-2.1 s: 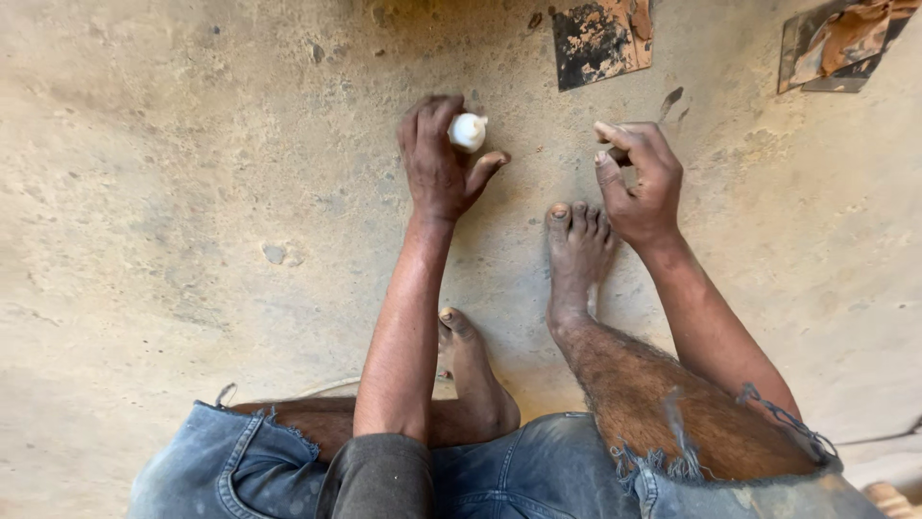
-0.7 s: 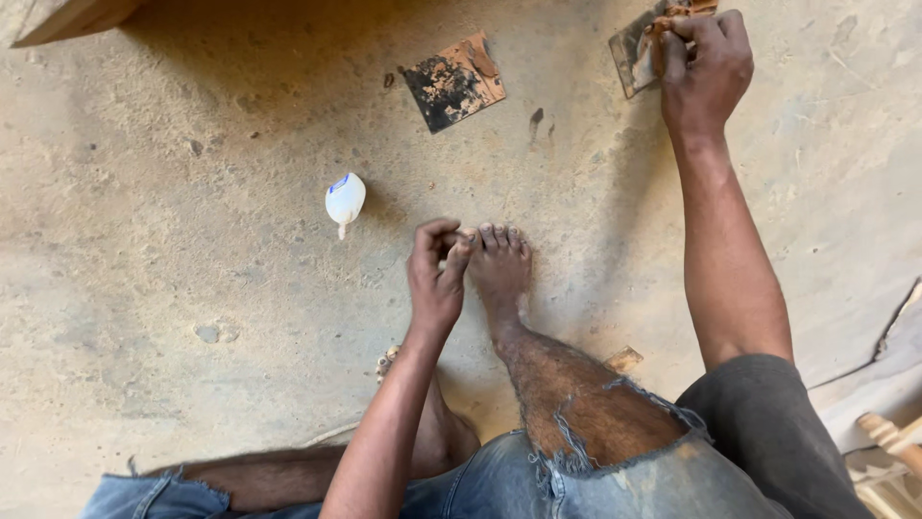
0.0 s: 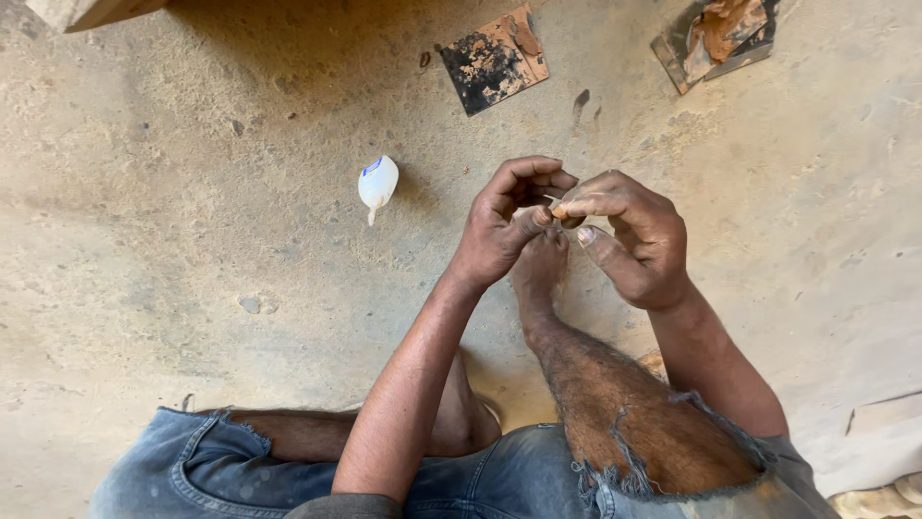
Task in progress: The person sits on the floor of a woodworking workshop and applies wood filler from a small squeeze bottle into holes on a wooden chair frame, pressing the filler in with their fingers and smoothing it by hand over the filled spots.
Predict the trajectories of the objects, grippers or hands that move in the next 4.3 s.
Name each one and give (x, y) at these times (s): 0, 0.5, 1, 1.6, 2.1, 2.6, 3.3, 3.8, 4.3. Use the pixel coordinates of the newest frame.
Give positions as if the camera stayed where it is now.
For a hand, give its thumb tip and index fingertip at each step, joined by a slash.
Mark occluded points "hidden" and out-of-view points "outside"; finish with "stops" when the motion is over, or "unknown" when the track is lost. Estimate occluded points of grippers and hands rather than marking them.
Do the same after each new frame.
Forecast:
left hand: (544, 215)/(553, 163) (539, 221)/(546, 182) (529, 220)/(537, 181) (523, 213)/(530, 186) (522, 222)/(534, 187) (515, 232)/(531, 191) (502, 215)/(528, 190) (510, 210)/(533, 194) (517, 226)/(534, 187)
right hand: (585, 234)/(575, 211) (584, 221)/(568, 217) (574, 221)/(545, 212) (558, 226)/(534, 213) (552, 233)/(536, 202) (544, 239)/(519, 224) (540, 237)/(516, 215) (549, 226)/(535, 206) (559, 236)/(550, 198)

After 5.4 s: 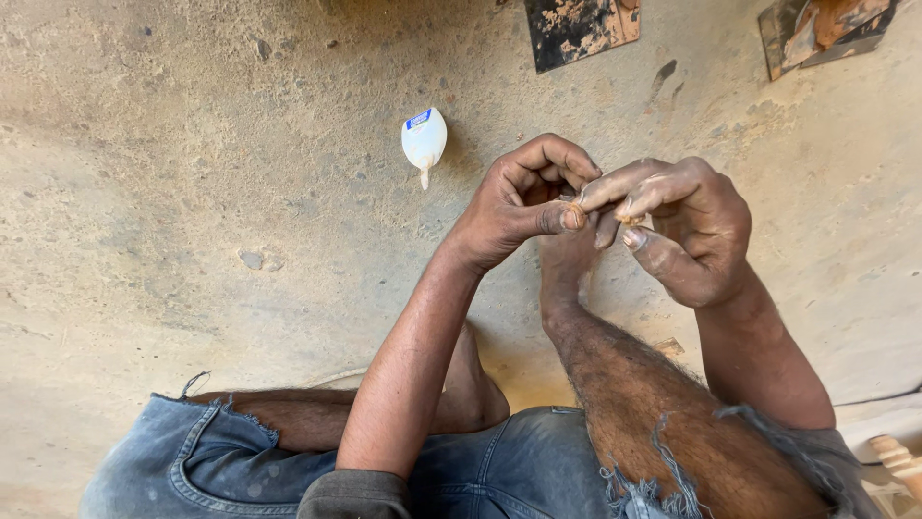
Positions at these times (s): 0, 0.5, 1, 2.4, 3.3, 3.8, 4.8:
left hand: (577, 221)/(586, 174) (589, 242)/(599, 179) (589, 250)/(602, 172) (492, 210)/(409, 179) (465, 208)/(376, 175) (445, 240)/(388, 175) (356, 293)/(350, 285)
right hand: (630, 225)/(632, 201) (607, 236)/(630, 192) (606, 243)/(634, 199) (639, 177)/(661, 152) (642, 186)/(681, 140) (642, 180)/(659, 155) (659, 149)/(719, 99)

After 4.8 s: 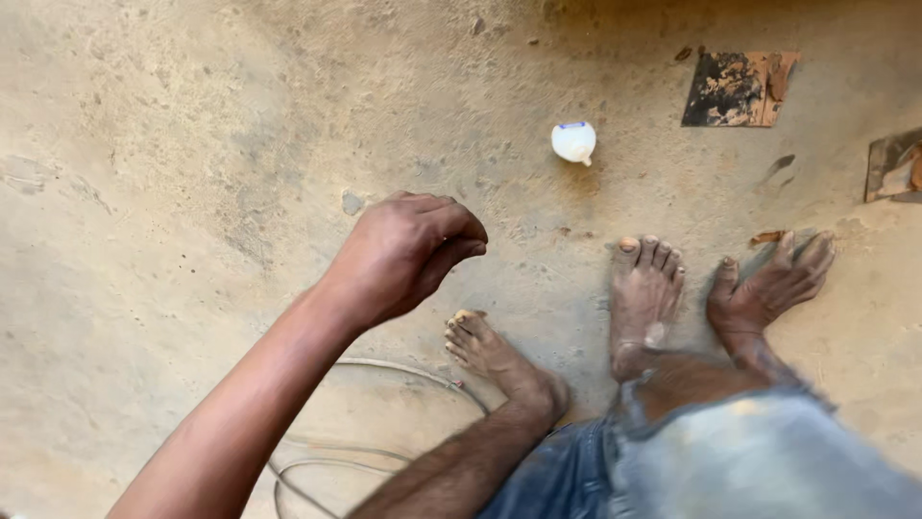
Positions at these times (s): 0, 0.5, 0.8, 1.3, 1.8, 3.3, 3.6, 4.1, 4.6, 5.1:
left hand: (476, 251)/(472, 244) (400, 373)/(424, 392) (379, 420)/(395, 423) (365, 381)/(391, 402) (420, 372)/(437, 375) (454, 405)/(482, 368) (454, 412)/(479, 373) (469, 388)/(454, 342) (480, 410)/(469, 365) (498, 405)/(489, 375)
right hand: (730, 251)/(795, 225) (776, 237)/(831, 206) (792, 245)/(843, 211) (738, 217)/(732, 172) (690, 204)/(712, 204) (610, 163)/(628, 106) (607, 159)/(616, 114) (610, 158)/(614, 124) (605, 170)/(609, 147) (615, 160)/(611, 154)

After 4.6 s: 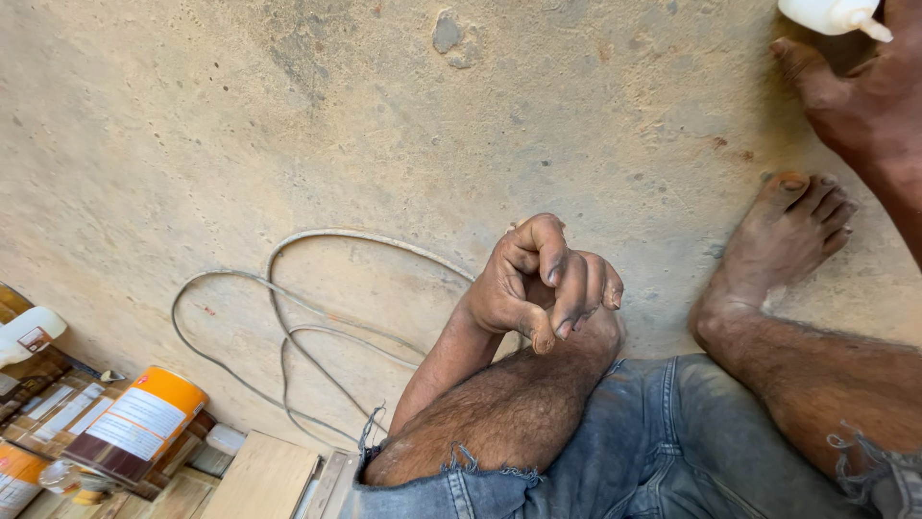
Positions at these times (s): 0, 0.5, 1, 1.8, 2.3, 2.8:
left hand: (577, 324)/(570, 270) (596, 324)/(585, 288) (549, 183)/(533, 183) (586, 173)/(576, 146) (571, 201)/(553, 169) (517, 217)/(503, 191)
right hand: (794, 68)/(819, 34) (805, 60)/(799, 51) outside outside outside (749, 16)/outside

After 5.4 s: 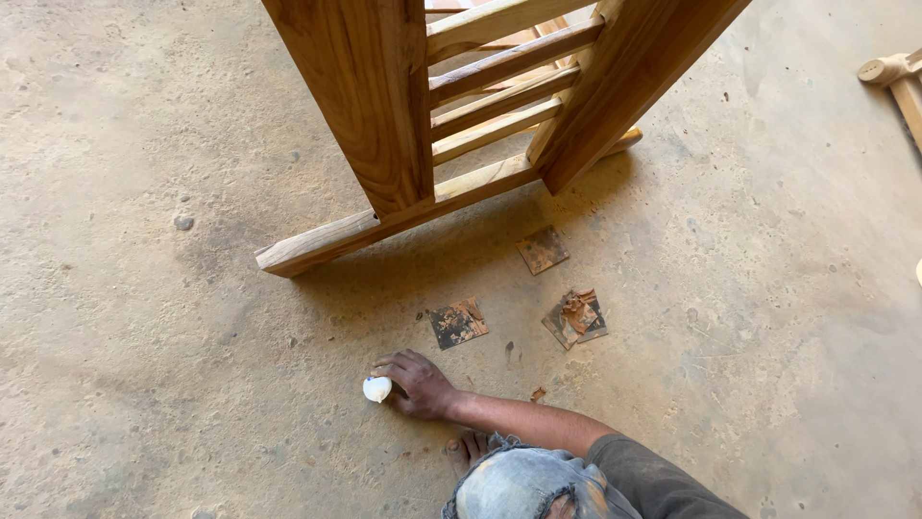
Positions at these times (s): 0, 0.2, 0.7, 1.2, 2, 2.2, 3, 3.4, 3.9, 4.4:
small white squeeze bottle: (376, 388) (376, 388) (376, 388) (376, 388) (376, 388) (376, 388) (376, 388) (376, 388) (376, 388) (363, 371)
left hand: (347, 502)/(322, 506) (353, 480)/(328, 484) outside outside outside outside (327, 516)/(309, 513) (321, 495)/(301, 499) outside/(308, 517) outside
right hand: (383, 398)/(373, 374) (384, 397)/(373, 371) (385, 394)/(383, 370) (380, 391)/(380, 372) (387, 377)/(385, 365) (377, 381)/(368, 358) (372, 375)/(358, 349) (357, 375)/(348, 349) (370, 376)/(359, 347) (374, 375)/(366, 357)

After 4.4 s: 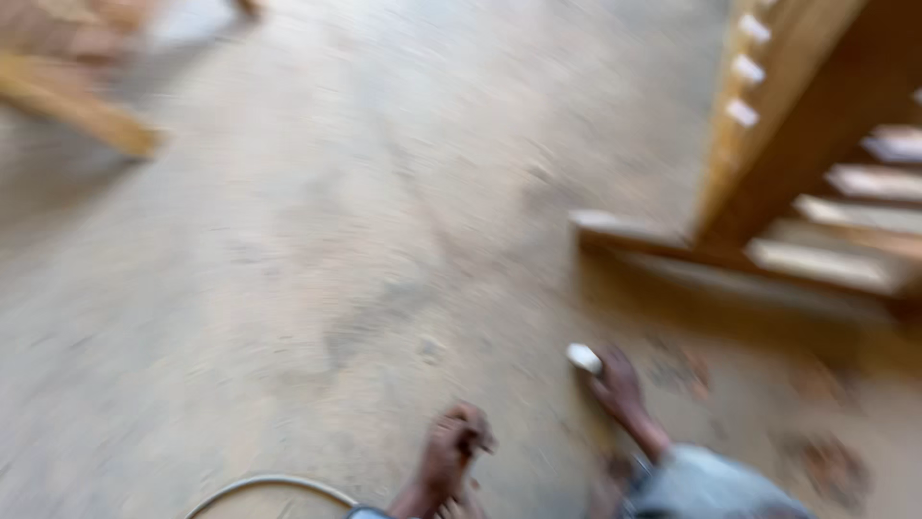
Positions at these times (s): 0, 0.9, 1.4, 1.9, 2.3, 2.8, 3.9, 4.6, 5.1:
small white squeeze bottle: (583, 358) (766, 361) (767, 375) (767, 375) (767, 375) (767, 375) (789, 383) outside outside
left hand: (471, 422)/(470, 429) (645, 200)/(596, 206) outside outside outside outside unknown
right hand: (582, 370)/(586, 352) (745, 355)/(774, 356) (766, 394)/(804, 392) outside outside outside (764, 372)/(798, 373) outside outside

